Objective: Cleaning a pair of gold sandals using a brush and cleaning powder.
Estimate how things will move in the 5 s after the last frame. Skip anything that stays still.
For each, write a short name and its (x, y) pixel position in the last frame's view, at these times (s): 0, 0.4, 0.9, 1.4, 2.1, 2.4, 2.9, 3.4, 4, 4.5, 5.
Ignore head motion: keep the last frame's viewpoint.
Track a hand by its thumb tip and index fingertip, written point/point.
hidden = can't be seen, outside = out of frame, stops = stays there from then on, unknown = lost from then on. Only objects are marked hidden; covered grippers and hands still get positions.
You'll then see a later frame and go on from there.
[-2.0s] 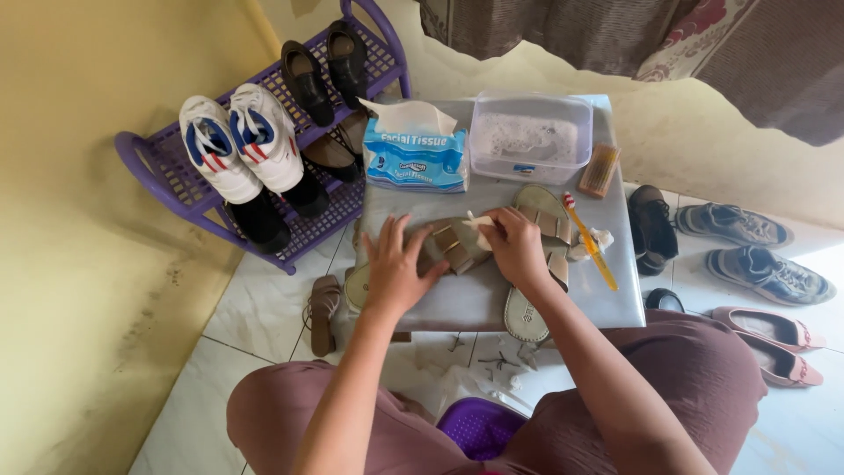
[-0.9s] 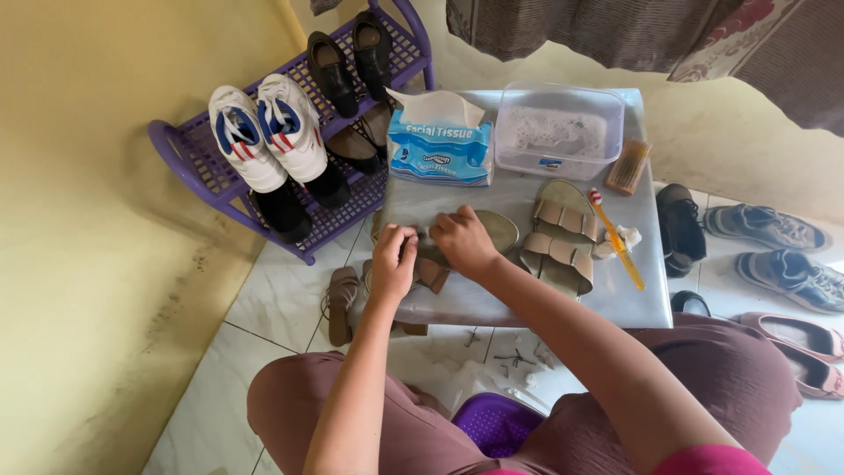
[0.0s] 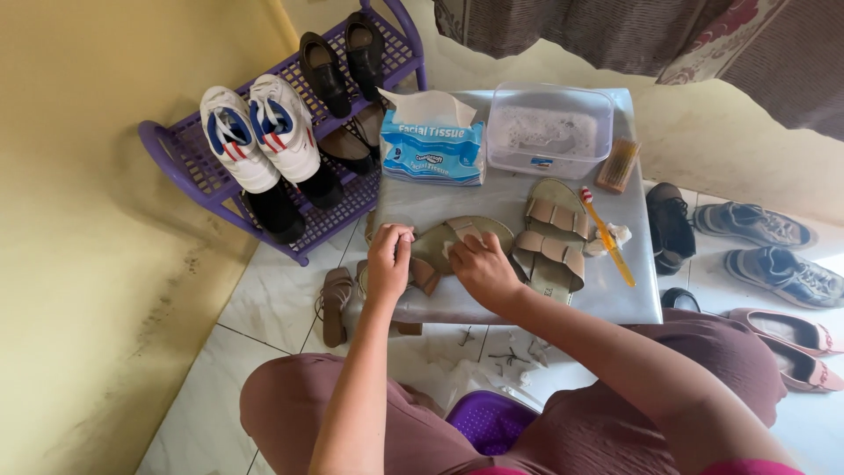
gold two-strap sandal: (433, 259) (436, 259) (436, 257) (438, 253) (435, 260) (441, 254) (442, 256) (442, 256) (443, 248) stops
crumpled white tissue: (450, 249) (435, 236) (443, 269) (478, 224) (489, 244) (476, 224) (480, 222) (484, 232) (484, 217) (487, 221) (489, 221)
left hand: (406, 233)/(411, 242) (407, 234)/(413, 242) (408, 233)/(413, 242) (410, 233)/(414, 240) (407, 238)/(399, 213) (394, 238)/(387, 217) (396, 245)/(395, 223) (401, 243)/(397, 225) (404, 254)/(404, 228) (415, 248)/(404, 225) (415, 247)/(400, 225)
right hand: (459, 259)/(459, 258) (443, 236)/(444, 243) (452, 274)/(456, 276) (487, 229)/(482, 229) (497, 249)/(493, 245) (483, 229)/(479, 228) (491, 224)/(485, 228) (495, 234)/(492, 237) (496, 222)/(493, 218) (498, 228)/(494, 224) (500, 227)/(494, 225)

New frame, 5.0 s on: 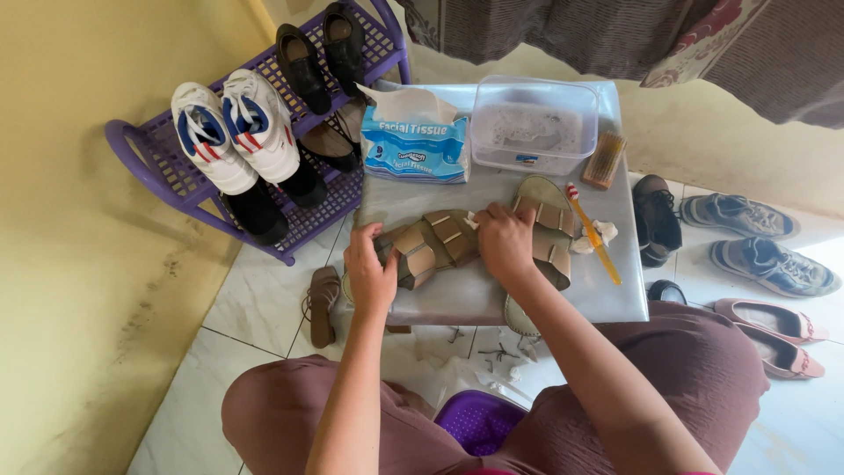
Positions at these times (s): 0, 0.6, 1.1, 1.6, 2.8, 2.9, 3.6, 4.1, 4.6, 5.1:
gold two-strap sandal: (425, 248) (426, 252) (447, 265) (469, 274) stops
crumpled white tissue: (473, 219) (590, 223) (612, 200) stops
orange toothbrush: (593, 234) (593, 234) (593, 234) (590, 234) (592, 130) (575, 146) (576, 158) (615, 145) (605, 156) (554, 207)
left hand: (397, 249)/(380, 226) (394, 250)/(382, 228) (397, 267)/(382, 254) (429, 284)/(409, 266) (390, 253)/(396, 250) (387, 255)/(393, 251) (389, 256)/(394, 253) (387, 255)/(392, 251) (386, 254)/(389, 248) (421, 265)/(426, 266)
right hand: (484, 225)/(478, 224) (589, 232)/(586, 220) (619, 223)/(633, 212) (590, 261)/(599, 267) (600, 140)/(600, 130) (573, 150)/(575, 143) (600, 187)/(596, 171) (625, 197)/(630, 172) (624, 203)/(619, 180) (597, 242)/(590, 211)

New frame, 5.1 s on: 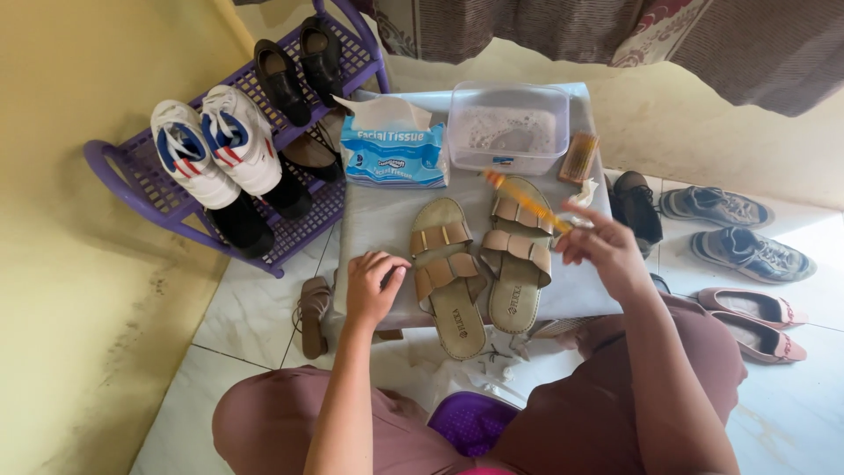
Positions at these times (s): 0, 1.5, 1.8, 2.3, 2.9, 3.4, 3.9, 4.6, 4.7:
orange toothbrush: (530, 205) (472, 271) (481, 279) (507, 270) (499, 277) (484, 269) (464, 296) (506, 265) (512, 268)
right hand: (572, 236)/(565, 207) (506, 285)/(505, 277) (523, 285)/(520, 276) (549, 276)/(547, 270) (538, 280)/(536, 272) (520, 280)/(519, 274) (497, 301)/(497, 294) (549, 275)/(548, 268) (552, 274)/(549, 268)

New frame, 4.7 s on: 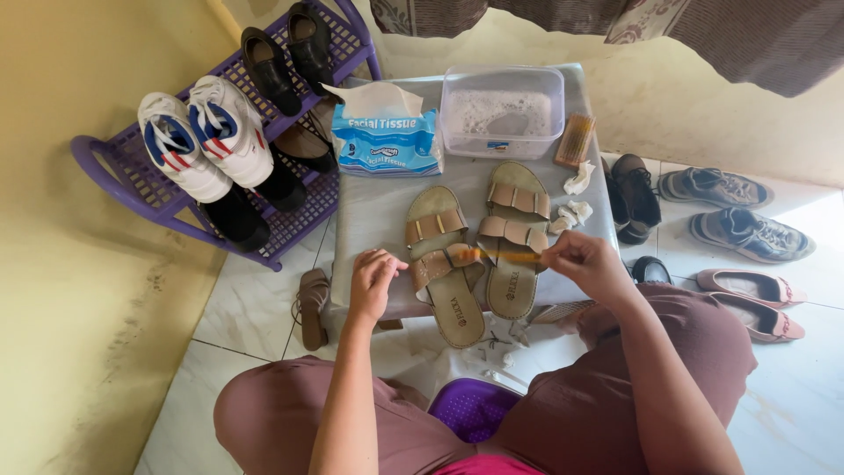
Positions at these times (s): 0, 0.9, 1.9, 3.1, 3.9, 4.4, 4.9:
orange toothbrush: (508, 256) (478, 262) (466, 267) (467, 243) (474, 240) (490, 233) (489, 239)
right hand: (548, 261)/(545, 255) (514, 273)/(514, 266) (498, 279)/(497, 273) (498, 257)/(500, 252) (500, 253)/(503, 248) (512, 249)/(517, 245) (515, 252)/(521, 249)

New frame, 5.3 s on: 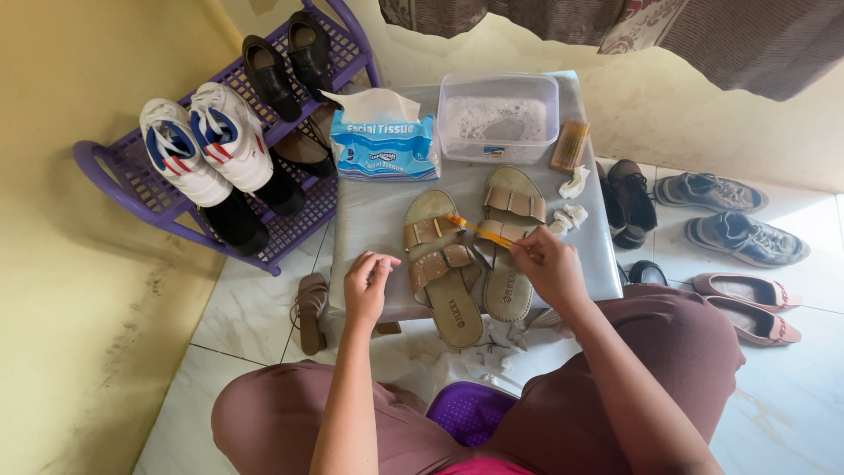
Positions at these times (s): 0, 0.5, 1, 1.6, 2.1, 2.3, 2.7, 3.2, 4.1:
orange toothbrush: (491, 236) (470, 242) (451, 245) (451, 242) (444, 253) (446, 246) (460, 249) (485, 236) (492, 238)
right hand: (515, 252)/(521, 249) (500, 255)/(500, 250) (475, 256)/(479, 251) (469, 255)/(475, 249) (465, 258)/(472, 256) (466, 257)/(474, 252) (485, 261)/(493, 254) (506, 251)/(513, 245) (516, 254)/(522, 248)

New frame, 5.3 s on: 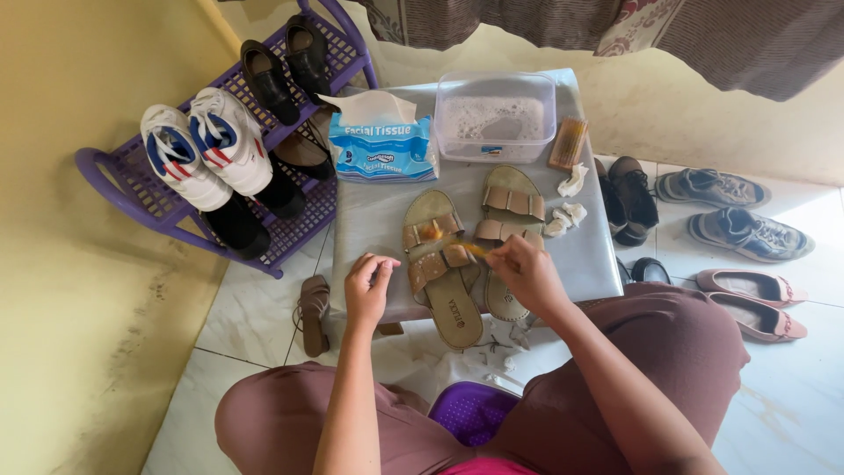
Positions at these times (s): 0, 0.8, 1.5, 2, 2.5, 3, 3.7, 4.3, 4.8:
orange toothbrush: (471, 247) (453, 249) (471, 246) (488, 238) (486, 243) (491, 239) (484, 240) (567, 205) (549, 215)
right hand: (495, 259)/(499, 257) (475, 265)/(481, 261) (489, 260)/(495, 259) (510, 254)/(517, 252) (514, 257)/(518, 255) (516, 256)/(519, 252) (507, 253)/(510, 250) (572, 228)/(578, 218) (572, 196)/(567, 179)

